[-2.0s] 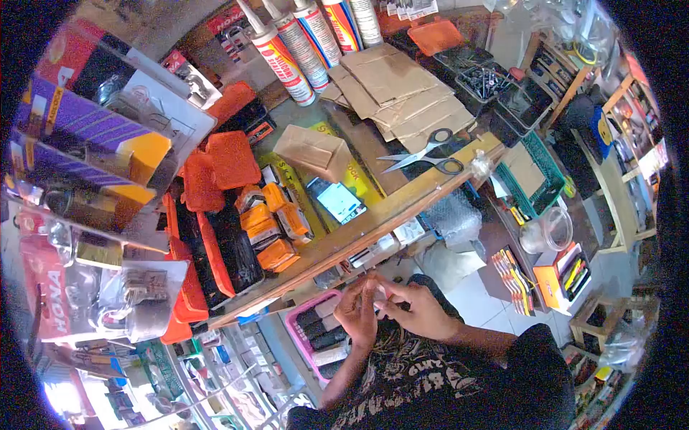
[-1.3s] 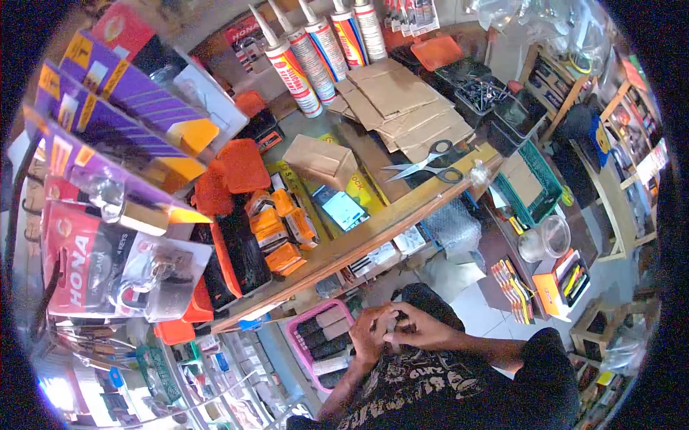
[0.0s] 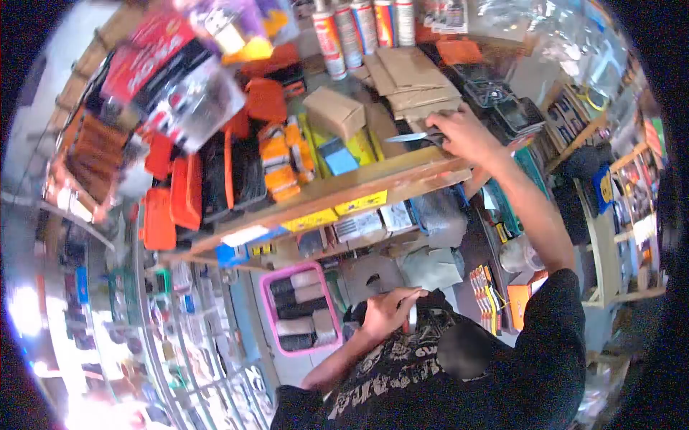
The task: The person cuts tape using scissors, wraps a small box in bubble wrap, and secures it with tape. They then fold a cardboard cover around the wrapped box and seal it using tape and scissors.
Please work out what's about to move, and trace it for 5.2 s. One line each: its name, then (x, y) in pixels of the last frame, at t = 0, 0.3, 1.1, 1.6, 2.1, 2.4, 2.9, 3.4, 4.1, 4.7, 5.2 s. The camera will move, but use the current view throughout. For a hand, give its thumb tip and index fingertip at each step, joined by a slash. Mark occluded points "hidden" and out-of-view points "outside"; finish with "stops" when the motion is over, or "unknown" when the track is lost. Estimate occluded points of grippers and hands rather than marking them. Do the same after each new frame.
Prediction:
black-handled scissors: (425, 137) (470, 136) (466, 373) (436, 420) (417, 429) (415, 429) (422, 410) (447, 388) (473, 367) (469, 170) (419, 130)
roll of clear tape: (412, 316) (419, 340) (445, 393) outside outside outside (409, 427) (434, 405) (462, 384) (450, 354) (390, 341)
left hand: (415, 296)/(419, 289) (419, 318)/(421, 312) (439, 375)/(444, 369) (413, 423)/(419, 417) outside (398, 428)/(404, 424) (403, 410)/(409, 405) (430, 384)/(434, 382) (453, 357)/(456, 351) (458, 358)/(424, 327) (392, 340)/(357, 315)
right hand: (447, 136)/(432, 123) (478, 146)/(467, 120) (491, 385)/(477, 364) outside/(439, 415) outside/(424, 428) outside/(421, 428) outside/(428, 409) (471, 409)/(451, 384) (506, 384)/(488, 360) (480, 203)/(491, 175) (434, 143)/(435, 131)

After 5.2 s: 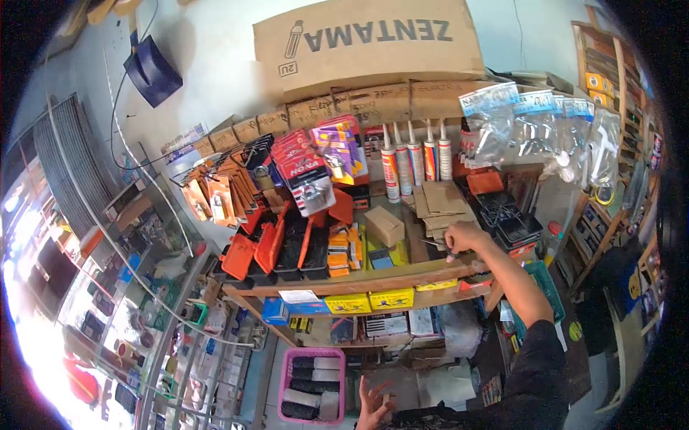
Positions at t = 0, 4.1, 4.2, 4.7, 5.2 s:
black-handled scissors: (444, 246) (428, 220) stops
roll of clear tape: (385, 406) (358, 310) (357, 306) (389, 291) (456, 236)
left hand: (387, 402)/(364, 381) (360, 313)/(341, 291) (364, 309)/(336, 283) (403, 293)/(365, 257) (359, 256)/(377, 237)
right hand: (451, 255)/(453, 246) (374, 304)/(378, 290) (377, 306)/(383, 289) (392, 319)/(394, 305) (458, 253)/(458, 247)

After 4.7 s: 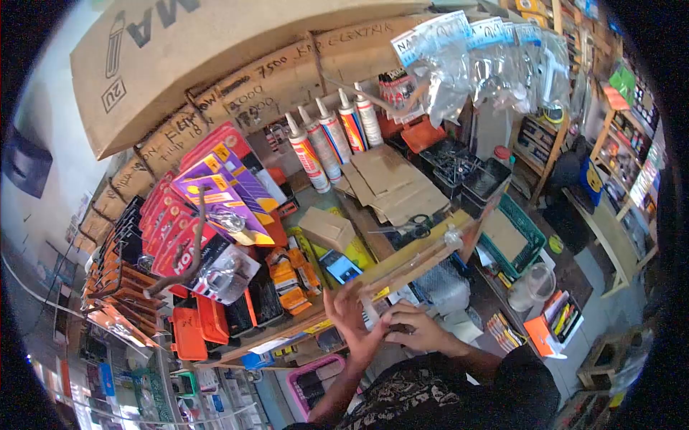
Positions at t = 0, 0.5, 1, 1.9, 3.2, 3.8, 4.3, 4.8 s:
roll of clear tape: (370, 316) (418, 215) stops
small brown cardboard box: (326, 229) (326, 229) (326, 229) (326, 229) (345, 247) stops
left hand: (388, 314)/(324, 290) (322, 313)/(330, 267) (342, 327)/(352, 286) (391, 322)/(371, 287) (366, 283)/(358, 249) (366, 266)/(359, 249) (365, 266)/(352, 247) (366, 266)/(352, 243)
right hand: (387, 342)/(382, 327) (429, 235)/(426, 228) (407, 266)/(404, 248) (390, 295)/(395, 283) (402, 285)/(403, 275) (401, 245)/(389, 244) (398, 237)/(387, 237) (387, 233)/(375, 234)

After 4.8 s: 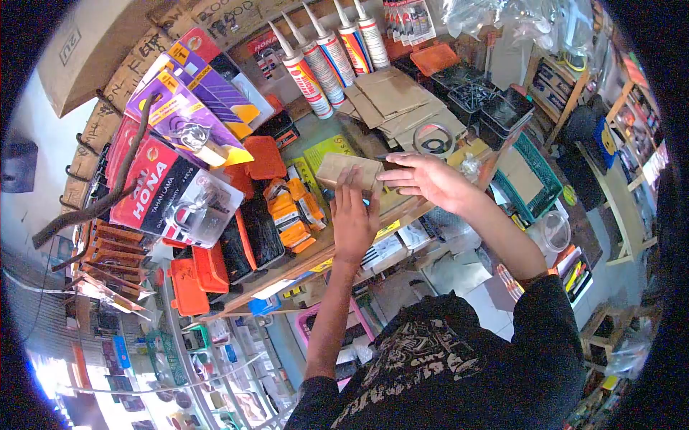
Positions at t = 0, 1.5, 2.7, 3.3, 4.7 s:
right hand: (400, 157)/(385, 159) (404, 149)/(388, 157) (387, 181)/(392, 163) (385, 177)/(391, 156) (383, 174)/(391, 156)

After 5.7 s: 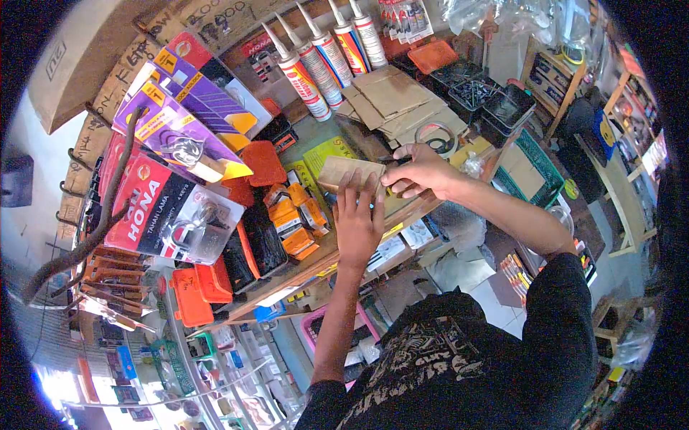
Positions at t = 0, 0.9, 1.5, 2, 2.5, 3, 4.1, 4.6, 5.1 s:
left hand: (378, 200)/(373, 176) (379, 198)/(375, 180) (380, 197)/(361, 168) (379, 199)/(367, 173) (378, 200)/(370, 178) (379, 199)/(370, 178) (380, 191)/(369, 179) stops

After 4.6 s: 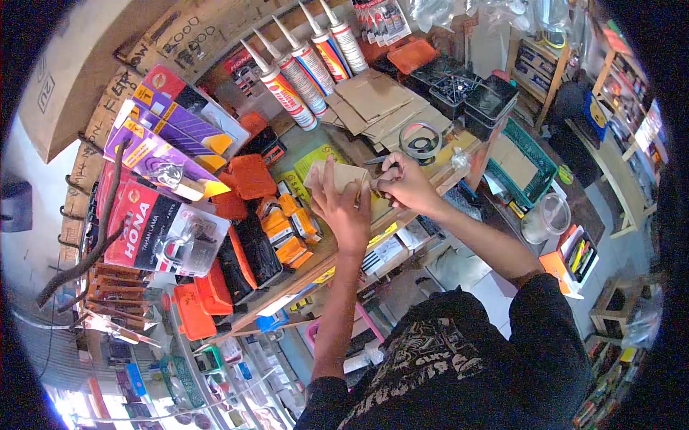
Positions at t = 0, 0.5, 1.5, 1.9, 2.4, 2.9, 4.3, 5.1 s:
bubble wrap sheet: (451, 226) (451, 226) (451, 226) (451, 226) (451, 226) (461, 217) (449, 264) (458, 269)
left hand: (365, 189)/(358, 188) (366, 191)/(357, 186) (397, 324)/(384, 314) (405, 349)/(400, 343) (394, 369)/(398, 367) (402, 354)/(403, 350) (448, 314)/(442, 312) (416, 337)/(414, 335)
right hand: (378, 185)/(383, 171) (379, 183)/(384, 170) (359, 201)/(353, 178) (370, 259)/(369, 240) (469, 221)/(481, 219) (472, 205)/(480, 209) (446, 225)/(440, 227) (488, 206)/(483, 205)

